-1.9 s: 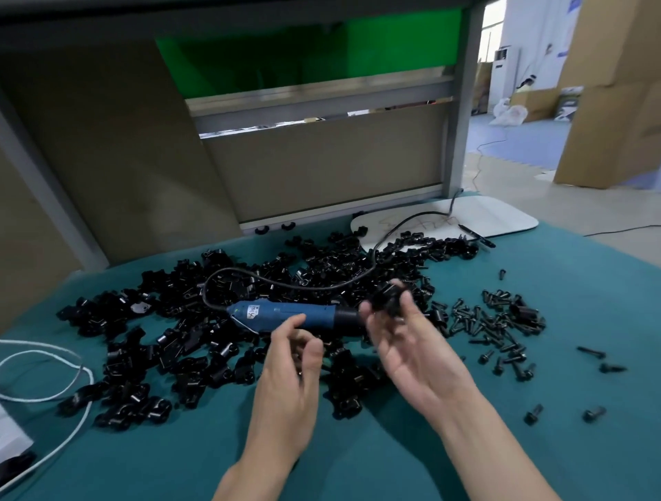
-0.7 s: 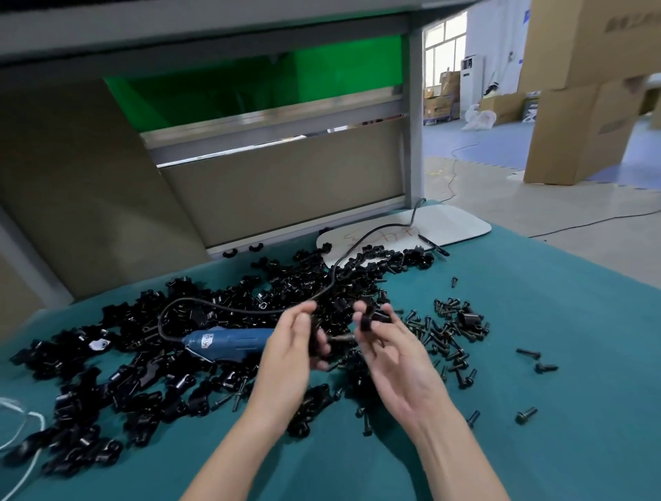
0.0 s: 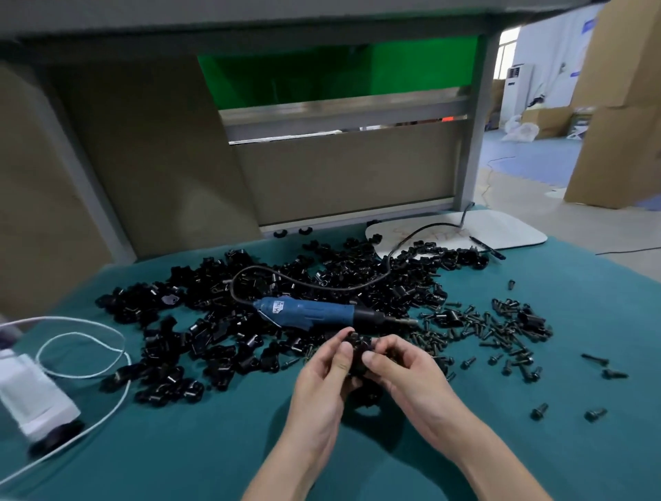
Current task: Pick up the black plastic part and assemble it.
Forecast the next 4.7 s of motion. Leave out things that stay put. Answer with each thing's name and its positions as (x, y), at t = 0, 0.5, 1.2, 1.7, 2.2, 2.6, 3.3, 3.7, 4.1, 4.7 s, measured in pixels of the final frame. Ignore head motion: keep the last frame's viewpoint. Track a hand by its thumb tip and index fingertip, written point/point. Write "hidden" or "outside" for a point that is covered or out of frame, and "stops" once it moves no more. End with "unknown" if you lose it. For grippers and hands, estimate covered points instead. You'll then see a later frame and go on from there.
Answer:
black plastic clamp body: (362, 354) (362, 354) (375, 352) (377, 355) (372, 345) (375, 344) (442, 348) (440, 345) (431, 347) (430, 347)
black plastic clamp half: (353, 352) (356, 352) (360, 350) (364, 350) (364, 340) (370, 343) (437, 346) (434, 343) (426, 345) (425, 346)
left hand: (353, 347)/(357, 330) (352, 342)/(360, 330) (351, 347)/(356, 340) (357, 346)/(354, 333) (360, 351)/(359, 336) (344, 339)/(344, 324) (341, 372)/(348, 345) (343, 359)/(339, 350) (325, 339)/(333, 322) (359, 366)/(366, 346)
right hand: (361, 356)/(371, 357) (360, 350)/(364, 337) (364, 366)/(360, 323) (369, 366)/(361, 337) (368, 350)/(359, 325) (382, 336)/(371, 319) (448, 338)/(433, 335) (446, 333)/(430, 330) (438, 340)/(419, 332) (436, 339)/(418, 332)

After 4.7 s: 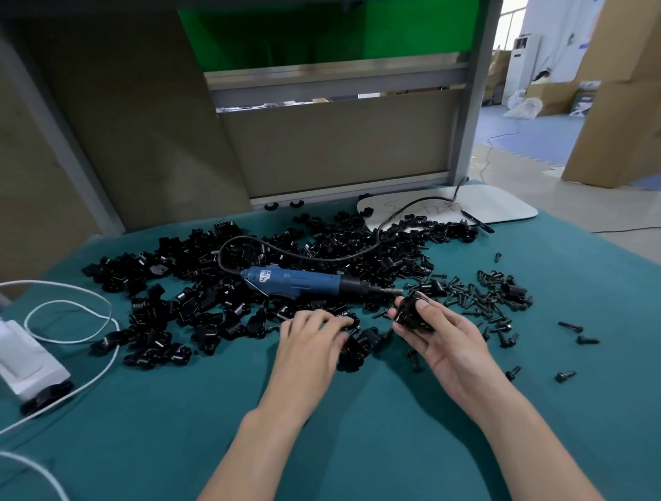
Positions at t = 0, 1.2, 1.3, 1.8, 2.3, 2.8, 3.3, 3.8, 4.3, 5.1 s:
black plastic clamp body: (413, 313) (412, 313) (411, 313) (413, 312) (471, 313) (459, 316) (395, 331) (394, 334) (394, 339) (391, 340)
black plastic clamp half: (408, 312) (407, 312) (406, 312) (408, 310) (465, 308) (453, 311) (386, 328) (385, 330) hidden hidden
small dark screw: hidden (339, 308) (344, 309) (341, 306) (352, 310) (363, 314) (374, 318) (371, 320) hidden hidden
left hand: (344, 331)/(351, 313) (333, 304)/(345, 293) (337, 304)/(345, 291) (335, 304)/(339, 292) (375, 341)/(371, 322) (406, 343)/(407, 343) (368, 315)/(371, 308) (364, 315)/(367, 309) (370, 317)/(376, 326) (368, 323)/(371, 331)
right hand: (418, 305)/(403, 299) (416, 303)/(398, 299) (416, 304)/(397, 298) (419, 302)/(399, 297) (479, 295)/(464, 294) (465, 296)/(451, 298) (392, 322)/(380, 310) (386, 328)/(378, 314) (382, 335)/(373, 319) (382, 335)/(372, 318)

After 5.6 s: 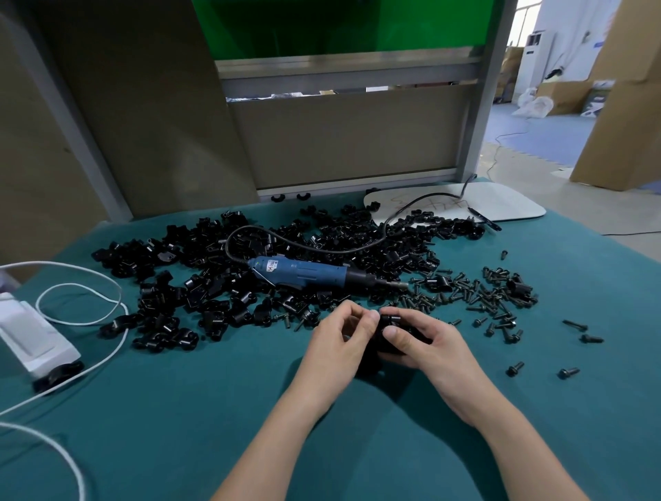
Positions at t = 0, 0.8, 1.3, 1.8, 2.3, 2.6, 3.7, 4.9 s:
black plastic clamp body: (397, 332) (397, 332) (396, 334) (396, 334) (394, 336) (395, 335) (456, 304) (412, 316)
left hand: (376, 311)/(378, 326) (375, 317)/(379, 326) (377, 310)/(378, 326) (374, 318)/(379, 319) (373, 314)/(377, 329) (372, 322)/(376, 318) (383, 293)/(390, 284) (394, 317)/(395, 316)
right hand: (387, 329)/(379, 311) (389, 326)/(377, 314) (384, 328)/(374, 318) (384, 326)/(375, 315) (382, 331)/(372, 317) (387, 329)/(374, 316) (464, 287)/(443, 288) (413, 301)/(394, 304)

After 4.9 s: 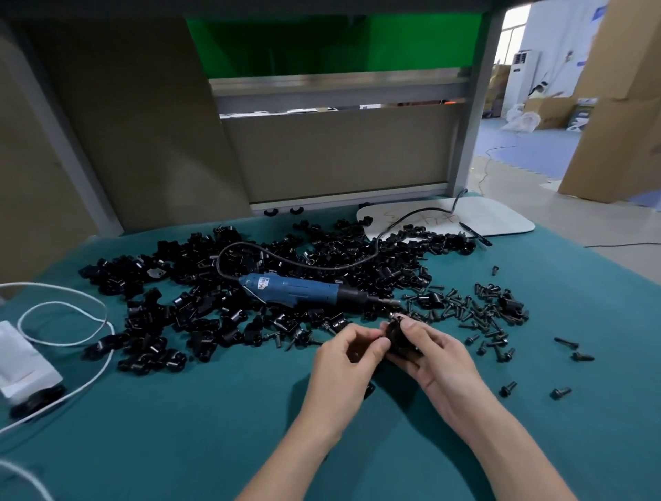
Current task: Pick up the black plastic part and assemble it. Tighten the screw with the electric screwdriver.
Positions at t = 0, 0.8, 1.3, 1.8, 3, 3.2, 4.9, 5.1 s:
blue electric screwdriver: (313, 292) (313, 292) (313, 292) (313, 292) (313, 292) (313, 292) hidden (321, 262)
right hand: (404, 321)/(385, 324) (404, 321)/(385, 322) (403, 324)/(385, 320) (402, 325)/(384, 321) (401, 324)/(383, 322) (402, 322)/(382, 319) (425, 312)/(407, 309) (431, 308)/(413, 308)

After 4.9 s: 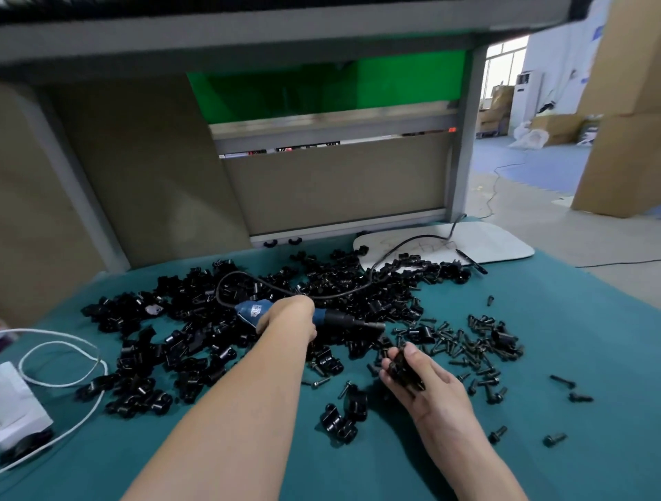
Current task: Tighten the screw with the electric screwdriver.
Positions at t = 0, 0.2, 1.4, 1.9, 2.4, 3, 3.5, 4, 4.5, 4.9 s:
blue electric screwdriver: hidden (307, 299) (313, 304) (313, 306) (313, 308) (309, 313) (274, 310) (293, 313) (296, 313) (298, 314)
right hand: (407, 352)/(393, 346) (414, 347)/(399, 345) (405, 347)/(401, 339) (405, 348)/(400, 341) (405, 348)/(398, 341) (389, 349)/(391, 335) (385, 350)/(390, 335) (374, 357)/(377, 342) stops

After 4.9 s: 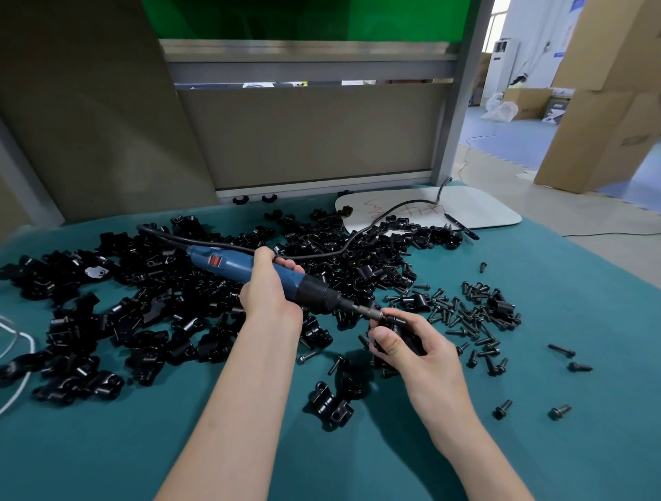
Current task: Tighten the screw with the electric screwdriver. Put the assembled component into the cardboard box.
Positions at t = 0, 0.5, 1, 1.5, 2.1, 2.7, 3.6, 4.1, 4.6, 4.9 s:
blue electric screwdriver: (279, 280) (283, 281) (285, 280) (273, 285) (271, 296) stops
black plastic clamp body: (400, 334) (401, 332) (402, 333) (405, 331) (403, 338) outside hidden hidden hidden hidden
left hand: (284, 252)/(279, 261) (285, 253)/(282, 260) (288, 254)/(285, 262) (263, 263)/(259, 270) (364, 279)/(377, 269) outside (380, 373)/(384, 341) (98, 346)/(63, 333) (89, 320)/(69, 315) (76, 310)/(59, 303)
right hand: (374, 331)/(376, 314) (376, 331)/(377, 312) (376, 330)/(381, 308) (378, 323)/(385, 305) (408, 324)/(399, 308) outside (486, 404)/(465, 361) (269, 346)/(266, 321) (309, 325)/(295, 312) (312, 324)/(297, 310)

